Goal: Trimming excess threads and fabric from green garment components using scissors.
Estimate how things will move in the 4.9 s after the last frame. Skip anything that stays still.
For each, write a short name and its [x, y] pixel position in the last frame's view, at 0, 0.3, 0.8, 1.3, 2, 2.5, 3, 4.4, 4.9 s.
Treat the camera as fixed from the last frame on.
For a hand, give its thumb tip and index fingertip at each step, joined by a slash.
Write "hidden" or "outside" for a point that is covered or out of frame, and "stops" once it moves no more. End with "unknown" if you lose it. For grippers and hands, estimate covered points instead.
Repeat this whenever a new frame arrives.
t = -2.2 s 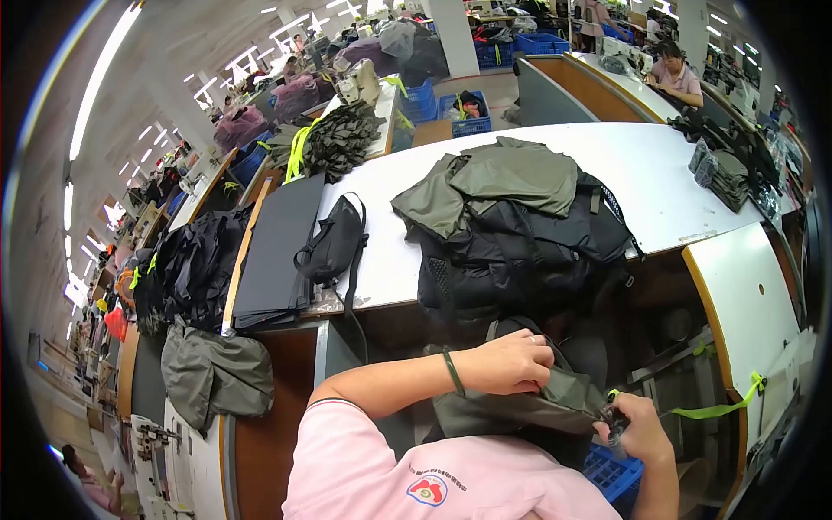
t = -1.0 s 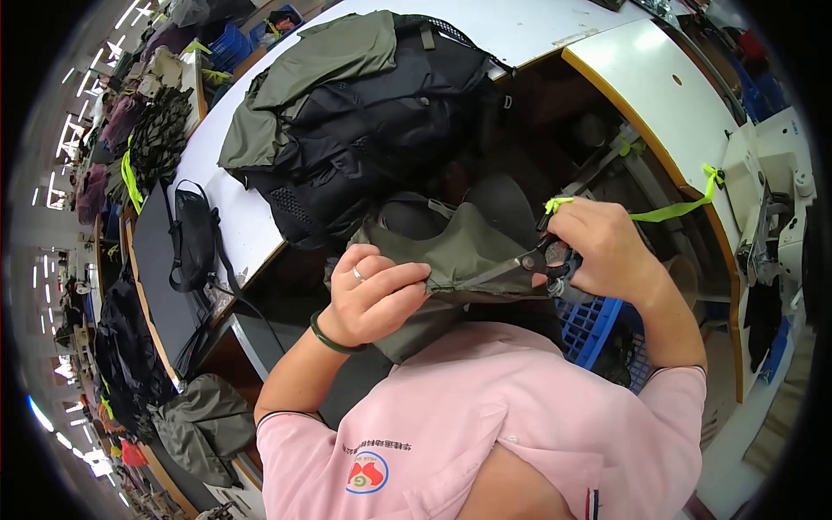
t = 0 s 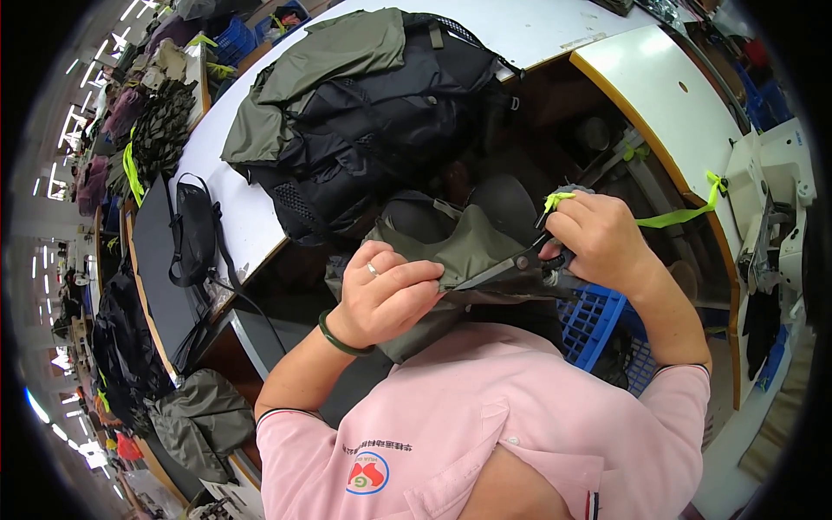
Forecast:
scissors with neon ribbon: [523, 261] [525, 255] [518, 256] [533, 243] [526, 242] [536, 262] [542, 256] [540, 233] [539, 243]
left hand: [436, 285]/[432, 286] [436, 284]/[432, 283] [443, 288]/[437, 286] [442, 284]/[437, 283] [451, 292]/[469, 272] [457, 286]/[473, 266] [458, 288]/[474, 266] [473, 289]/[470, 264] [465, 277]/[460, 249]
right hand: [546, 246]/[563, 234] [546, 247]/[563, 227] [541, 247]/[558, 233] [530, 265]/[547, 234] [530, 266]/[542, 241] [560, 272]/[568, 246] [565, 260]/[575, 239] [515, 274]/[527, 253] [566, 234]/[572, 225]

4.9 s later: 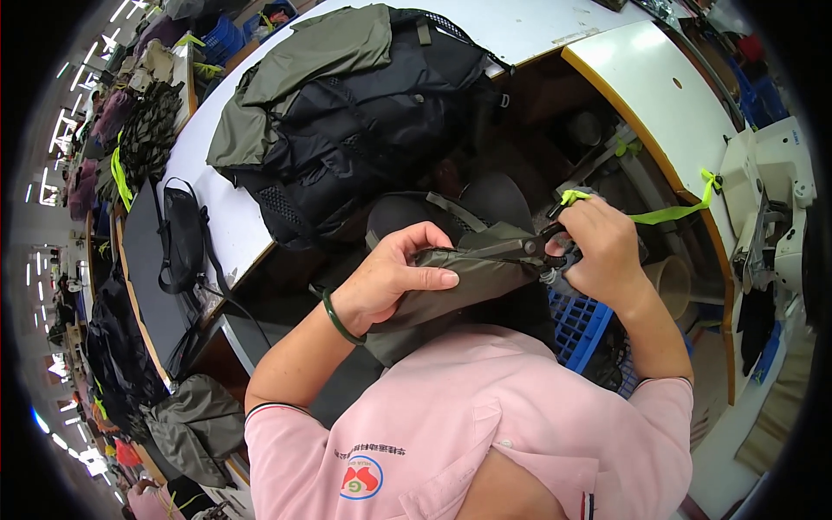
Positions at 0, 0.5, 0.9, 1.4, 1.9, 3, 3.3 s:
scissors with neon ribbon: [530, 247] [536, 244] [538, 244] [557, 216] [541, 256] [546, 261] [572, 259]
left hand: [455, 283]/[448, 254] [471, 278]/[459, 252] [473, 280]/[464, 252] [476, 283]/[469, 254] [442, 292]/[437, 300] [444, 294]/[438, 299] [480, 296]/[467, 269]
right hand: [558, 237]/[564, 229] [576, 229]/[584, 228] [578, 230]/[586, 232] [579, 222]/[598, 218] [524, 288]/[539, 248] [554, 271]/[566, 246] [558, 288]/[567, 260]

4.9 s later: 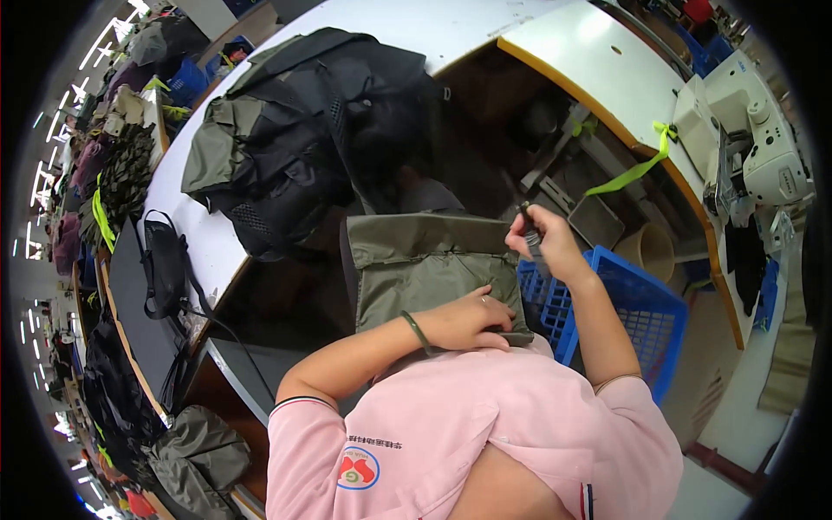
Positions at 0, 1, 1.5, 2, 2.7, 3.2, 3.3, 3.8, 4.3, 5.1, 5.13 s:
scissors with neon ribbon: [526, 221] [532, 247] [522, 257] [557, 236] [559, 271] [549, 276] [549, 277] [555, 264] [550, 274] [547, 229] [546, 229]
black backpack with green collar: [432, 273] [451, 272] [415, 275] [424, 272] [449, 266] [447, 267] [447, 268] [447, 268] [450, 269] [444, 275] [444, 275]
left hand: [501, 347]/[502, 331] [472, 278]/[466, 267] [483, 289]/[478, 280] [506, 274]/[497, 260] [473, 303]/[479, 300] [475, 305]/[480, 301] [475, 305]/[480, 301] [475, 301]/[479, 297] [475, 302]/[482, 300] [468, 294]/[460, 283] [470, 297]/[462, 284]
right hand: [511, 240]/[518, 231] [506, 268]/[512, 255] [511, 275]/[511, 252] [528, 240]/[537, 225] [581, 266]/[588, 246] [576, 257]/[581, 247] [577, 256]/[582, 247] [571, 257]/[579, 240] [575, 263]/[582, 246] [523, 276]/[532, 257] [522, 277]/[530, 259]

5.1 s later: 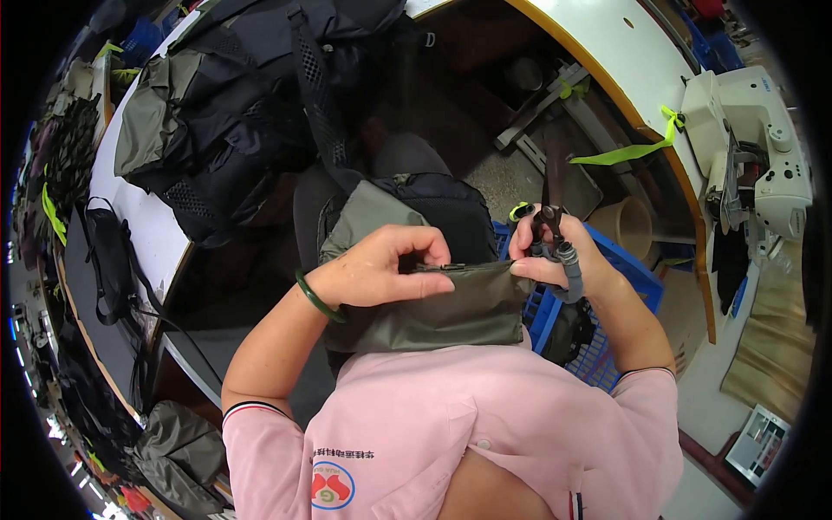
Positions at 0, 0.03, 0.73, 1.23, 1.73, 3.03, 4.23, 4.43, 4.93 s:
scissors with neon ribbon: [549, 218] [547, 218] [518, 264] [526, 266] [507, 282] [535, 274] [526, 282] [532, 278] [512, 289]
left hand: [448, 293]/[437, 277] [450, 297]/[440, 279] [461, 299]/[451, 285] [460, 309]/[451, 292] [454, 287]/[436, 277] [455, 305]/[442, 301] [457, 309]/[444, 302] [457, 309]/[444, 301] [439, 294]/[434, 275]
right hand: [515, 272]/[527, 250] [513, 273]/[524, 251] [539, 290]/[555, 246] [546, 278]/[562, 251] [501, 323]/[505, 308] [562, 274]/[569, 255] [556, 269]/[568, 256] [560, 271]/[570, 257] [511, 316]/[519, 290]

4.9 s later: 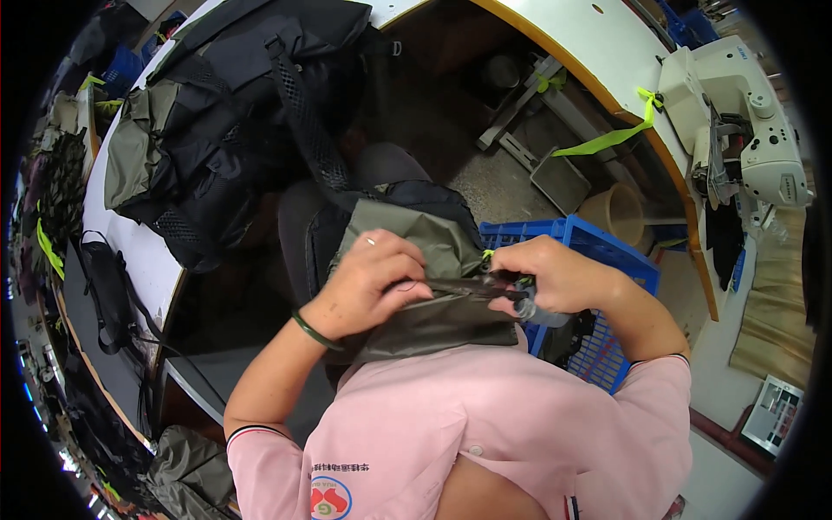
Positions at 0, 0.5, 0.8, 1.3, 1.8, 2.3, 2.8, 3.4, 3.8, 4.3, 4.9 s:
scissors with neon ribbon: [497, 287] [527, 273] [523, 273] [527, 248] [427, 288] [524, 250] [508, 260] [513, 259] [496, 258] [507, 260] [505, 263]
black backpack with green collar: [416, 273] [416, 270] [412, 278] [409, 273] [399, 266] [413, 265] [415, 268] [415, 268] [412, 280] stops
left hand: [425, 299]/[417, 280] [361, 272]/[369, 274] [380, 312]/[376, 302] [385, 319]/[399, 316] [408, 300]/[415, 297] [409, 292]/[409, 290] [411, 297]/[412, 294] [411, 297]/[412, 292] [421, 293]/[435, 274] [414, 293]/[431, 272] [417, 298]/[432, 277]
right hand: [498, 314]/[504, 287] [519, 294]/[525, 272] [514, 294]/[522, 272] [511, 291]/[524, 253] [465, 297]/[444, 276] [556, 238]/[559, 222] [543, 239]/[545, 228] [538, 243]/[547, 224] [490, 292]/[498, 256] [527, 279]/[540, 244] [525, 276]/[544, 249]

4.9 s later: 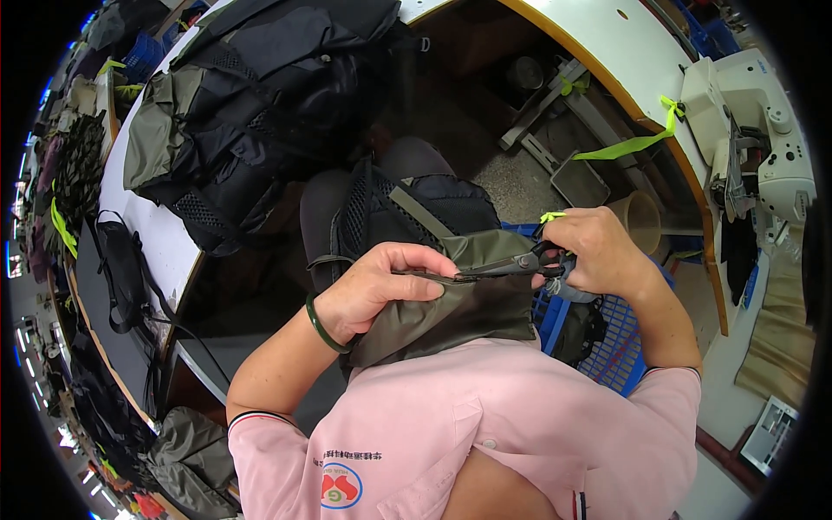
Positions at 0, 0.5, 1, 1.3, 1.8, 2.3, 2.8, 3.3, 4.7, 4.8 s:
scissors with neon ribbon: [525, 263] [513, 221] [519, 234] [518, 239] [532, 214] [519, 251] [514, 253] [530, 273] [548, 275] [556, 267]
black backpack with green collar: [435, 273] [435, 271] [435, 267] [437, 267] [437, 267] [438, 270] [436, 271] [443, 262] [464, 264] [460, 266]
left hand: [439, 292]/[454, 272] [449, 288]/[443, 264] [445, 274]/[435, 247] [454, 269]/[440, 245] [457, 275]/[441, 252] [458, 285]/[447, 263] [459, 289]/[446, 266] [425, 289]/[421, 301] [419, 301]/[439, 305] [417, 297]/[438, 302]
right hand: [544, 277]/[564, 251] [492, 279]/[501, 256] [556, 221]/[564, 215] [566, 223]/[572, 222] [559, 226]/[572, 214] [549, 256]/[557, 238] [547, 259]/[556, 244] [524, 302]/[530, 267] [568, 267]/[577, 251] [560, 276]/[572, 254]

